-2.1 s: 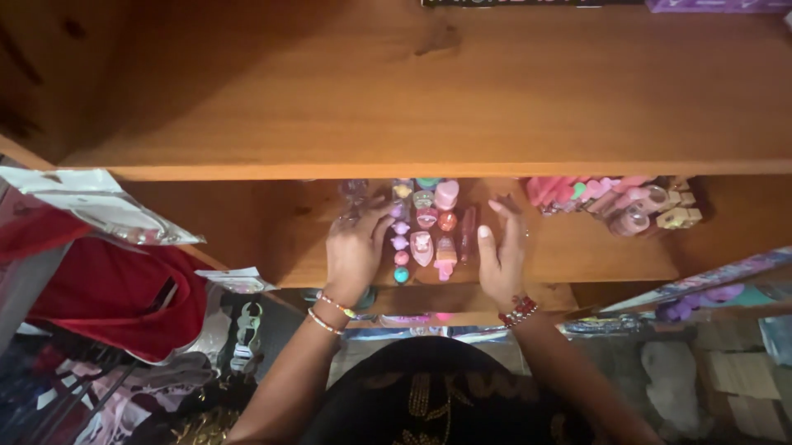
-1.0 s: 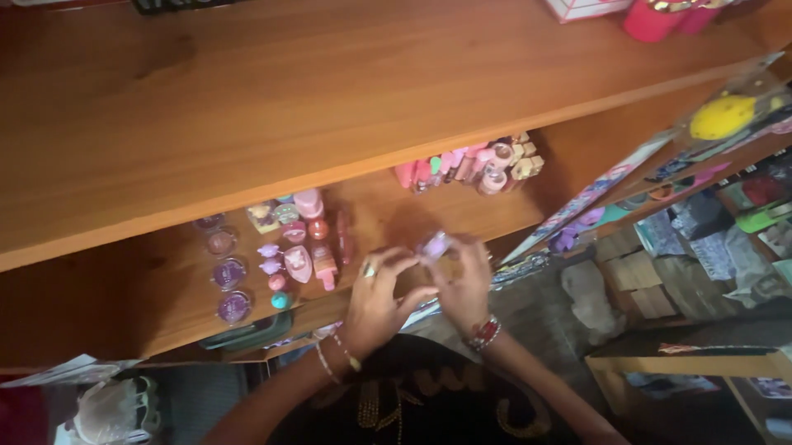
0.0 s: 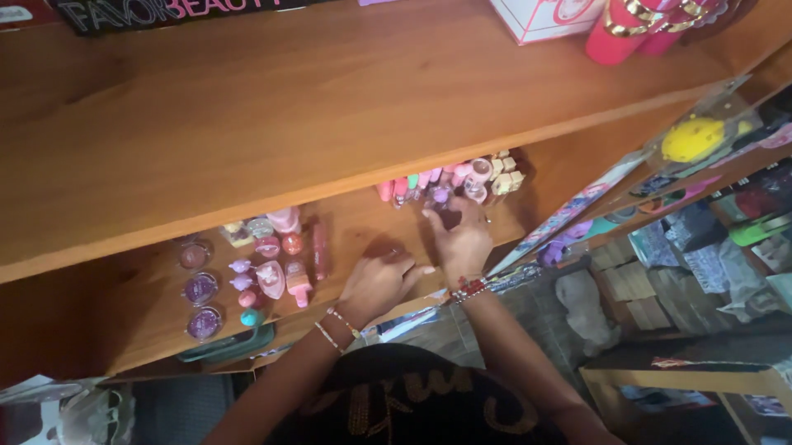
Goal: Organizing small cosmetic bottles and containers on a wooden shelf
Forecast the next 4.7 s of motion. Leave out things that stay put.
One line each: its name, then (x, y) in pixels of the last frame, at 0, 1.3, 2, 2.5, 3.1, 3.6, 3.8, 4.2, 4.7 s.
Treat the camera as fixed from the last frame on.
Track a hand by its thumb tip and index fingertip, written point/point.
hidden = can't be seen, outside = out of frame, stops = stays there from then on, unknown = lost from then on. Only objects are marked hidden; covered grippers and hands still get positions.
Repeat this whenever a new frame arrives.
left hand: (429, 271)/(407, 275) (432, 271)/(409, 276) (431, 273)/(408, 279) (431, 273)/(408, 278) (424, 257)/(403, 270) (408, 210)/(389, 234) (405, 207)/(389, 226) stops
right hand: (422, 210)/(451, 203) (425, 209)/(453, 200) (430, 207)/(458, 193) (437, 207)/(445, 192) (429, 206)/(443, 202) (438, 210)/(443, 204) stops

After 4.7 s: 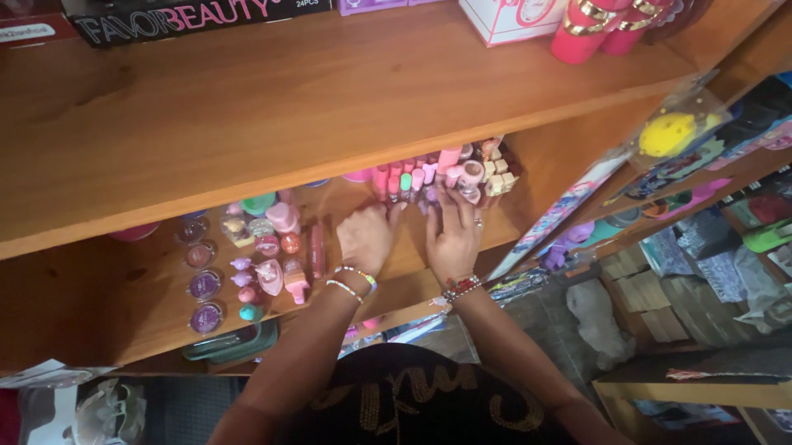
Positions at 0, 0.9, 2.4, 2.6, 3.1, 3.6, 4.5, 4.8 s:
left hand: (399, 205)/(385, 224) (401, 206)/(385, 224) (266, 250)/(258, 256) (218, 233)/(206, 225) (234, 245)/(227, 234) stops
right hand: (431, 204)/(437, 189) (430, 211)/(433, 203) (422, 213)/(423, 219) stops

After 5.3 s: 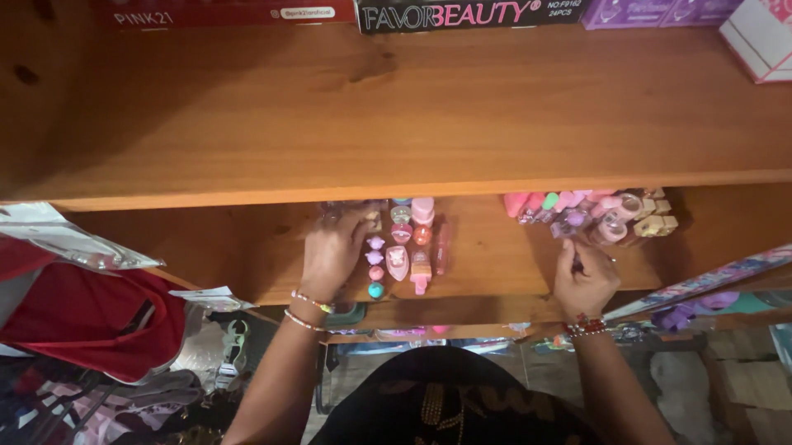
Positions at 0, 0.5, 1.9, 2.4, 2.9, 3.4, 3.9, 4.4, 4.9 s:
square bottle with yellow cap: (372, 219) (421, 231) (548, 223) stops
left hand: (381, 221)/(374, 212) (410, 235)/(400, 223) (544, 239)/(533, 221) (543, 238)/(536, 221) (543, 238)/(536, 225) (542, 238)/(538, 228) (543, 239)/(538, 228) (543, 246)/(535, 234) (373, 190)/(355, 177)
right hand: (567, 239)/(567, 244) (566, 249)/(560, 259) (538, 289)/(538, 264) (537, 288)/(537, 263) (539, 288)/(538, 263) (539, 286)/(539, 261) (538, 287)/(538, 263) (533, 289)/(534, 270) (535, 289)/(534, 263)

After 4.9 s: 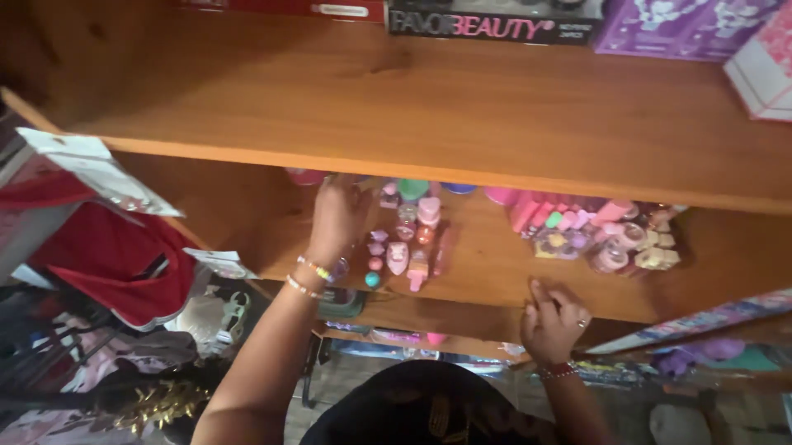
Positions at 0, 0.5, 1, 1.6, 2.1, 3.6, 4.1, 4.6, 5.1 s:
square bottle with pink cap: (389, 194) (391, 194) (458, 251) (529, 243) stops
left hand: (383, 185)/(368, 171) (379, 196)/(384, 189) (444, 253)/(444, 235) (520, 250)/(520, 230) (517, 253)/(510, 230) (523, 257)/(519, 234) (523, 258)/(518, 238) (526, 259)/(516, 235) (519, 292)/(509, 270)

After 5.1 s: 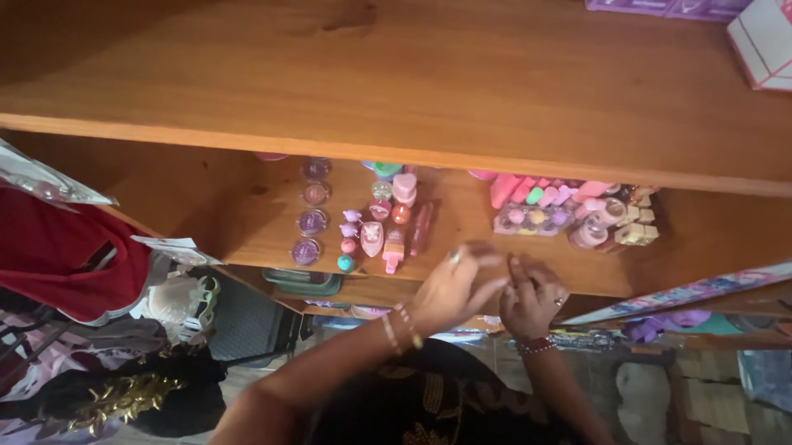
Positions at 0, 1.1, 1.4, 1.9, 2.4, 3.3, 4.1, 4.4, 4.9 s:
purple candy-shaped lip balm: (351, 215) (350, 213) (344, 205) (429, 300) (464, 317) (572, 242) stops
left hand: (500, 276)/(489, 253) (346, 221)/(364, 208) (350, 220)/(350, 207) (429, 309)/(441, 283) (470, 328)/(472, 301) (465, 352)/(475, 329) (464, 350)/(471, 333) (463, 350)/(471, 333) (452, 350)/(459, 330)
right hand: (506, 287)/(510, 257) (508, 288)/(511, 260) (509, 287)/(513, 261) (508, 291)/(513, 269) (464, 325)/(474, 306) (562, 245)/(576, 248) (566, 243)/(572, 249) (567, 242)/(572, 249) (562, 244)/(568, 265)

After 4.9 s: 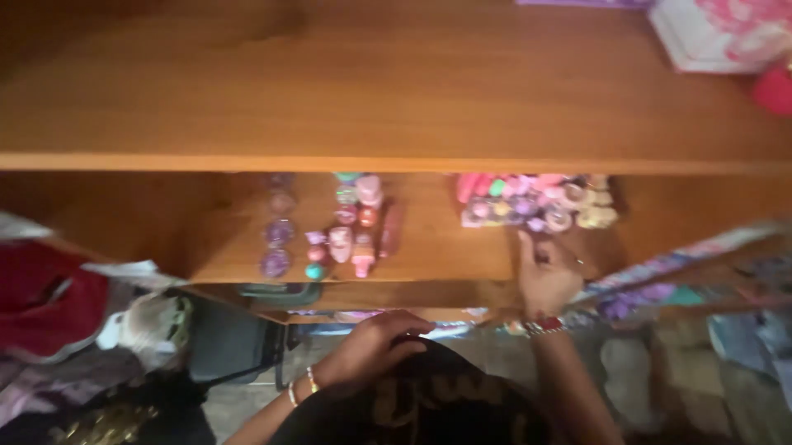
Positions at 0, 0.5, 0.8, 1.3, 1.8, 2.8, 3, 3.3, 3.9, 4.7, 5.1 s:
purple candy-shaped lip balm: (314, 237) (314, 237) (314, 237) (318, 238) (316, 238) (493, 257) (508, 240) (517, 228) (517, 224) stops
left hand: (424, 346)/(430, 326) (327, 299)/(331, 292) (280, 251)/(303, 233) (301, 242)/(318, 234) (283, 245)/(322, 230) (491, 264)/(498, 253) (508, 247)/(513, 236) (515, 232)/(520, 229) (514, 232)/(520, 227) (511, 228)/(520, 226) (519, 248)/(526, 243)
right hand: (525, 231)/(532, 251) (526, 229)/(537, 264) (530, 228)/(541, 272) (529, 229)/(540, 273) (530, 231)/(540, 274) (531, 229)/(531, 255) stops

